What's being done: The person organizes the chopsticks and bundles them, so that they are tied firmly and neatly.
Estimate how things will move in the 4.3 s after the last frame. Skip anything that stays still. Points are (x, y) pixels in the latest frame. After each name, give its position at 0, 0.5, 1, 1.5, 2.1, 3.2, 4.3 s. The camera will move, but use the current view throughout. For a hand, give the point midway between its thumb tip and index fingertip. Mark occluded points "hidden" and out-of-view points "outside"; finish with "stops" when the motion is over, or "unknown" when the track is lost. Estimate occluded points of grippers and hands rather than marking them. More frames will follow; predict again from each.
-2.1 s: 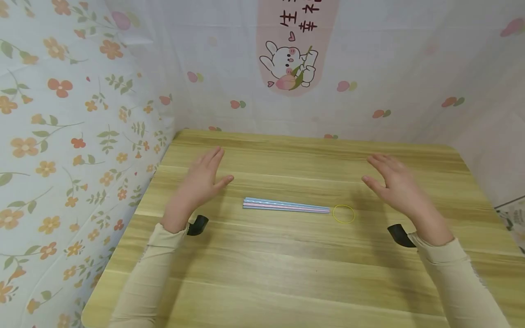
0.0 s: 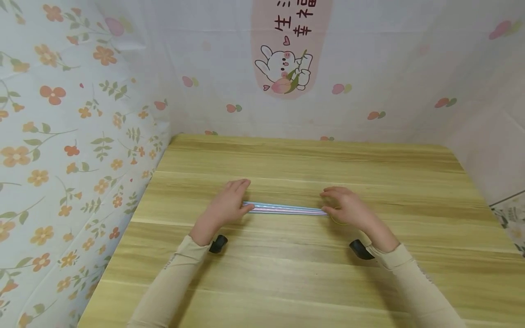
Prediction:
left hand: (254, 195) (257, 201) (258, 207) (257, 208) (256, 210) stops
right hand: (325, 202) (319, 207) (315, 212) (312, 214) (314, 214) (315, 216) (318, 215)

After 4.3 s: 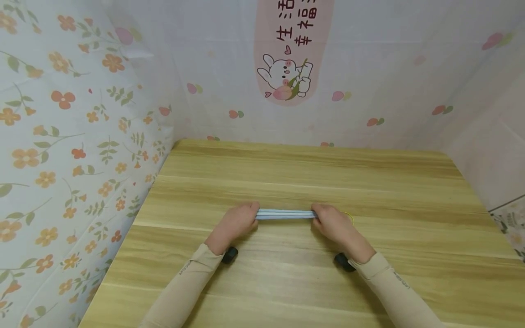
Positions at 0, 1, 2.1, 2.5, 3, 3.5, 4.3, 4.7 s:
bundle of pastel chopsticks: (286, 214) (286, 209) (286, 206) (287, 205) (287, 201) stops
left hand: (256, 217) (257, 213) (262, 208) (259, 209) (258, 203) stops
right hand: (319, 219) (318, 213) (318, 207) (320, 203) (322, 200) stops

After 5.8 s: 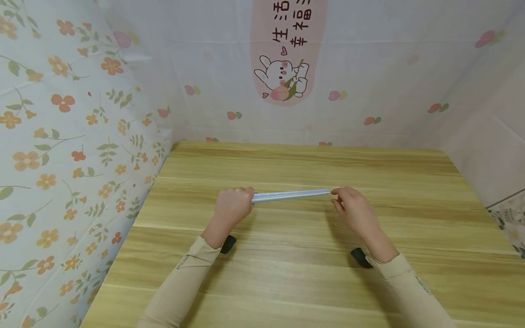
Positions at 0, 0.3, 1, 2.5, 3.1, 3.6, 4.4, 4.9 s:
yellow rubber band: hidden hidden (339, 217) (341, 218) (340, 218) (339, 216) (341, 194) (338, 187)
right hand: (336, 199) (341, 205) (345, 214) (346, 226) (346, 228) (346, 219) (349, 194) (347, 185)

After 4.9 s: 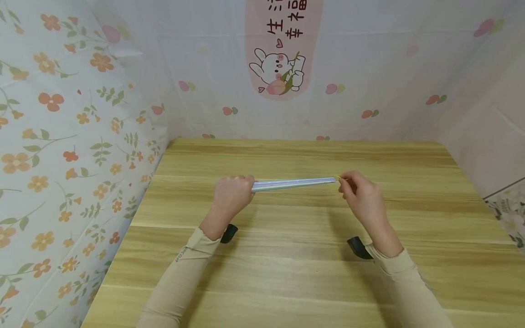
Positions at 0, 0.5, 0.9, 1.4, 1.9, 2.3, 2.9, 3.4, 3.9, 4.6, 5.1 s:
bundle of pastel chopsticks: (285, 184) (286, 183) (287, 180) (286, 176) (287, 174) (288, 175) (284, 172) (287, 169) (286, 171) (286, 174) (287, 177)
yellow rubber band: (336, 181) (327, 182) (319, 181) (317, 182) (318, 184) (318, 185) (313, 185) (322, 181) (326, 178) stops
right hand: (345, 180) (333, 180) (326, 185) (320, 193) (323, 191) (323, 195) (315, 189) (327, 177) (335, 173) (336, 171) (331, 172)

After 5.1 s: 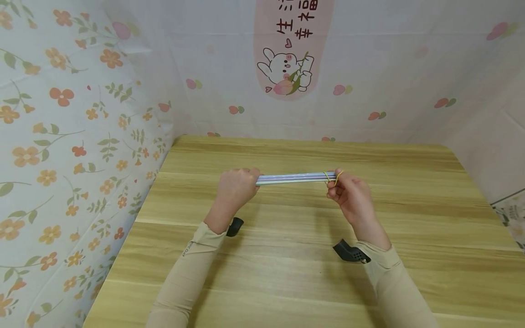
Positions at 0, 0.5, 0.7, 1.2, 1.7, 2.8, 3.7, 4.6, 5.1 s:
bundle of pastel chopsticks: (293, 178) (294, 177) (294, 177) (292, 177) (287, 176) (285, 170) (288, 175) (291, 180) (291, 180)
yellow rubber band: (331, 179) (329, 179) (328, 181) (327, 183) (324, 184) (323, 188) (331, 181) stops
left hand: (259, 178) (259, 179) (260, 178) (258, 178) (254, 178) (248, 180) (252, 178) stops
right hand: (337, 174) (333, 178) (334, 180) (332, 186) (329, 197) (332, 192) (347, 181) (333, 177) (334, 177)

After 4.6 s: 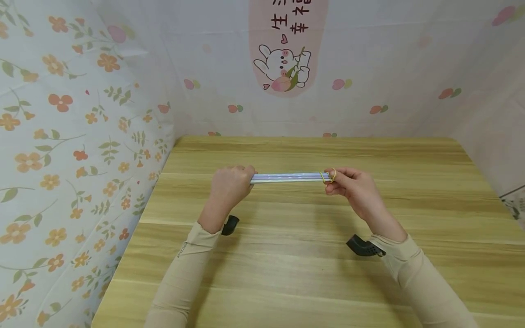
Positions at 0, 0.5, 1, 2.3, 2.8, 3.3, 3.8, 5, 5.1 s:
right hand: (333, 173) (333, 174) (337, 177) (329, 180) (324, 180) (320, 181) (330, 183) (318, 182) (317, 182)

